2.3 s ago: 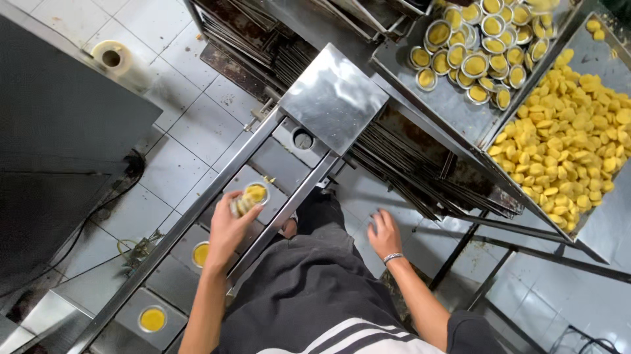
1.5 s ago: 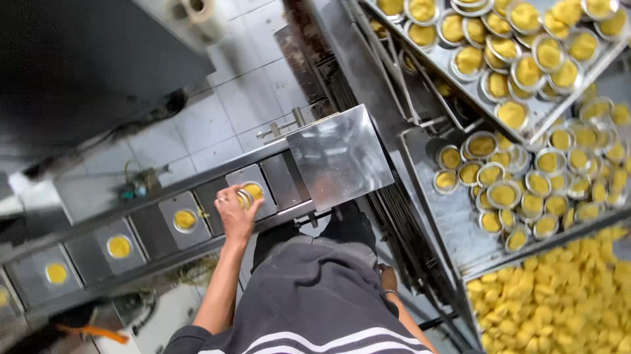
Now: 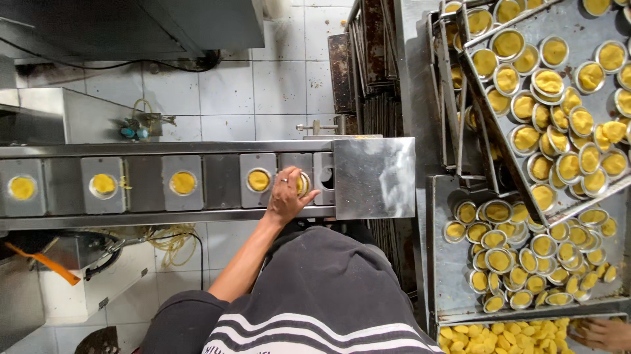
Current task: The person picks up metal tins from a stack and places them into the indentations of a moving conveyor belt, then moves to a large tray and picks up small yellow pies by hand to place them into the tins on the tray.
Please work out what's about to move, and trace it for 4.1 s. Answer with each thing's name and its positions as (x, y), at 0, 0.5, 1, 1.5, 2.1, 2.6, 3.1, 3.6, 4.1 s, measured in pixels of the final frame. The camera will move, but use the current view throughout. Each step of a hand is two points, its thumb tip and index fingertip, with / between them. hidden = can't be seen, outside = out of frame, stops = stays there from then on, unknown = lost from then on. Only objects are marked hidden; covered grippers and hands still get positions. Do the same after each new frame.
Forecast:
stack of metal tins with yellow dough: (299, 183) (303, 176) (309, 188) (319, 176) (293, 176) hidden hidden hidden hidden
stack of metal tins with yellow dough: hidden hidden hidden hidden (556, 78) (604, 58) (584, 115) (573, 93) (578, 87)
stack of metal tins with yellow dough: hidden hidden hidden hidden hidden hidden (494, 90) (504, 40) (509, 48)
left hand: (320, 194)/(303, 174) (328, 190)/(310, 163) (326, 198)/(317, 181) (328, 187)/(326, 165) (309, 178)/(282, 159) (306, 163)/(297, 151) (498, 107)/(510, 75) (495, 68)/(514, 49) (506, 79)/(511, 46)
right hand: (369, 264)/(369, 263) (380, 264)/(380, 261) (416, 239)/(413, 231) (586, 174)/(586, 170) (532, 94)/(559, 69) (579, 89)/(583, 64) (568, 142)/(580, 102) (566, 123)/(562, 88) (574, 103)/(573, 79)

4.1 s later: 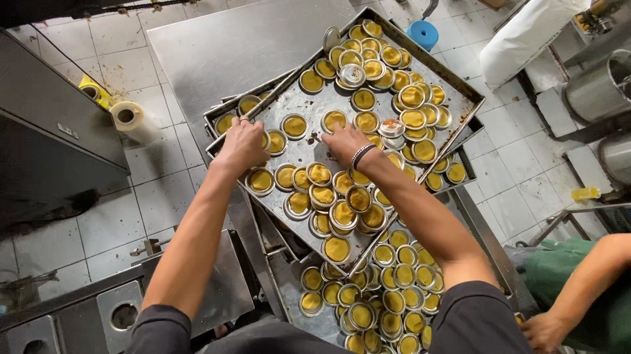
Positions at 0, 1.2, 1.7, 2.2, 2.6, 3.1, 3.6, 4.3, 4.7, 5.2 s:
stack of metal tins with yellow dough: (335, 148) (292, 127) (314, 176) (317, 159) (330, 160) (318, 183) (317, 172) (308, 166) (318, 158) (360, 161)
stack of metal tins with yellow dough: (258, 141) (240, 156) (265, 182) (269, 173) (279, 169) (301, 178) (279, 180) (280, 172) (291, 179) (284, 195)
left hand: (270, 163)/(260, 138) (251, 172)/(253, 153) (264, 206)/(270, 174) (271, 196)/(275, 164) (273, 192)/(286, 161) (298, 184)/(305, 169) (278, 197)/(294, 173) (279, 186)/(292, 163) (290, 189)/(304, 173) (279, 217)/(293, 189)
right hand: (341, 159)/(328, 143) (297, 145)/(283, 122) (317, 202)/(309, 174) (309, 184)/(316, 153) (327, 186)/(324, 159) (322, 208)/(320, 179) (319, 194)/(315, 169) (307, 188)/(307, 159) (314, 177)/(317, 149) (359, 142)/(349, 145)

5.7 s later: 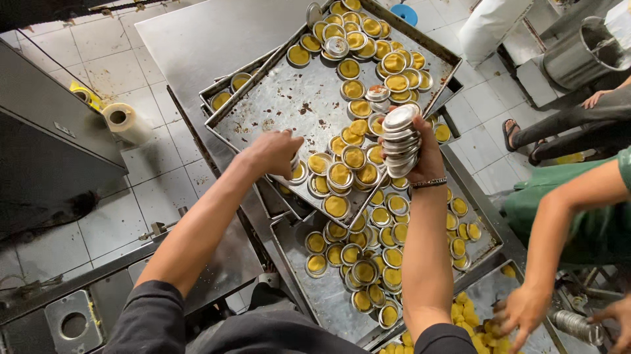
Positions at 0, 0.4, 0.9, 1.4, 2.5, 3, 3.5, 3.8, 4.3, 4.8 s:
stack of metal tins with yellow dough: (400, 141) (389, 156) (414, 165) (229, 223) outside outside outside outside outside outside
stack of metal tins with yellow dough: (291, 163) (292, 163) (277, 153) (23, 257) outside outside outside outside outside outside
left hand: (288, 184)/(300, 153) (310, 168)/(304, 160) (301, 160)/(294, 151) outside/(50, 229) outside outside outside outside outside outside
right hand: (418, 121)/(389, 114) (409, 137)/(382, 133) (419, 128)/(406, 128) (207, 227)/(202, 216) outside outside outside outside outside outside

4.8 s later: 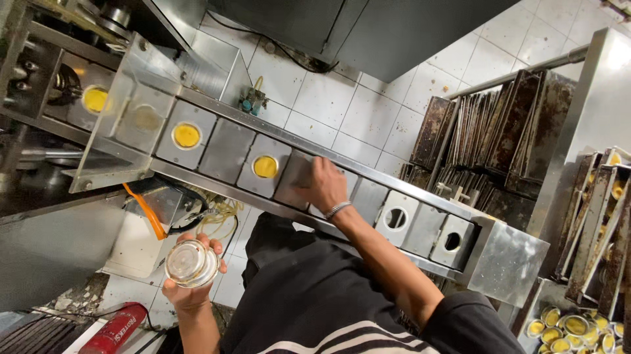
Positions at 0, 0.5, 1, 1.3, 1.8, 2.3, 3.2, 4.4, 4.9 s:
stack of metal tins with yellow dough: (314, 181) (306, 186) (340, 192) (321, 191) (295, 183) (339, 193) (355, 200) (349, 206) (325, 194)
stack of metal tins with yellow dough: (191, 264) (192, 264) (193, 264) (190, 268) (189, 270) (190, 265) (202, 254) (213, 247) (197, 261)
left hand: (172, 287)/(192, 243) (172, 286)/(194, 241) (173, 286)/(197, 242) (169, 289)/(192, 246) (167, 293)/(190, 248) (168, 288)/(190, 244) (178, 273)/(203, 233) (190, 266)/(217, 226) (179, 278)/(202, 236)
right hand: (294, 194)/(314, 170) (295, 208)/(310, 184) (324, 205)/(345, 188) (313, 203)/(323, 184) (285, 199)/(298, 174) (320, 209)/(339, 189) (336, 211)/(353, 197) (326, 213)/(344, 201) (311, 207)/(315, 196)

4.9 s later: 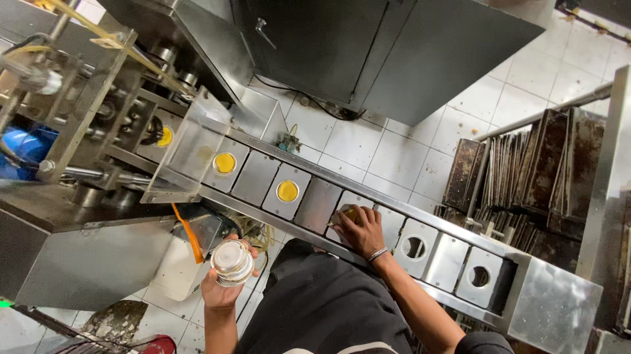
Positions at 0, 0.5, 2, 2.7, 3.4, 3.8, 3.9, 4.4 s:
stack of metal tins with yellow dough: (349, 216) (335, 209) hidden (394, 235) (362, 225) hidden hidden hidden
stack of metal tins with yellow dough: (232, 263) (236, 266) (302, 203) (337, 211) (290, 197) (291, 195) (324, 203) (371, 221)
left hand: (215, 274)/(238, 242) (219, 277)/(243, 245) (315, 222)/(301, 201) (334, 226)/(340, 208) (297, 212)/(290, 191) (308, 211)/(301, 189) (340, 228)/(335, 203) (365, 237)/(382, 230)
right hand: (336, 229)/(339, 217) (338, 218)/(339, 206) (430, 269)/(432, 271) (382, 240)/(396, 230) (363, 243)/(371, 220) (405, 262)/(415, 251) (410, 267)/(418, 258) (424, 303)/(427, 297)

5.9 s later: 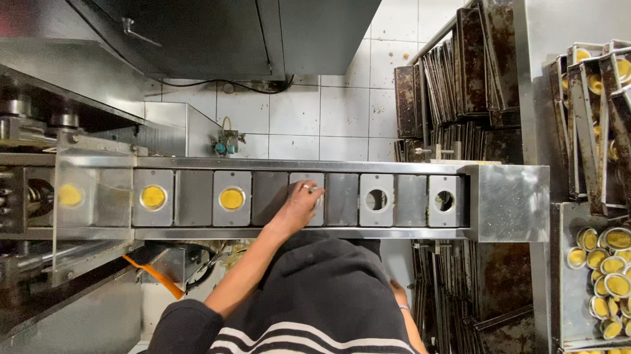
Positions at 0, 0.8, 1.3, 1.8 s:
stack of metal tins with yellow dough: (308, 194) (320, 194) (299, 199) (269, 198)
left hand: (311, 215)/(323, 195) (323, 216)/(324, 187) (305, 216)/(301, 193) (280, 214)/(269, 190)
right hand: (384, 278)/(383, 278) (381, 275)/(382, 276) (376, 288)/(378, 285) (380, 280)/(381, 281)

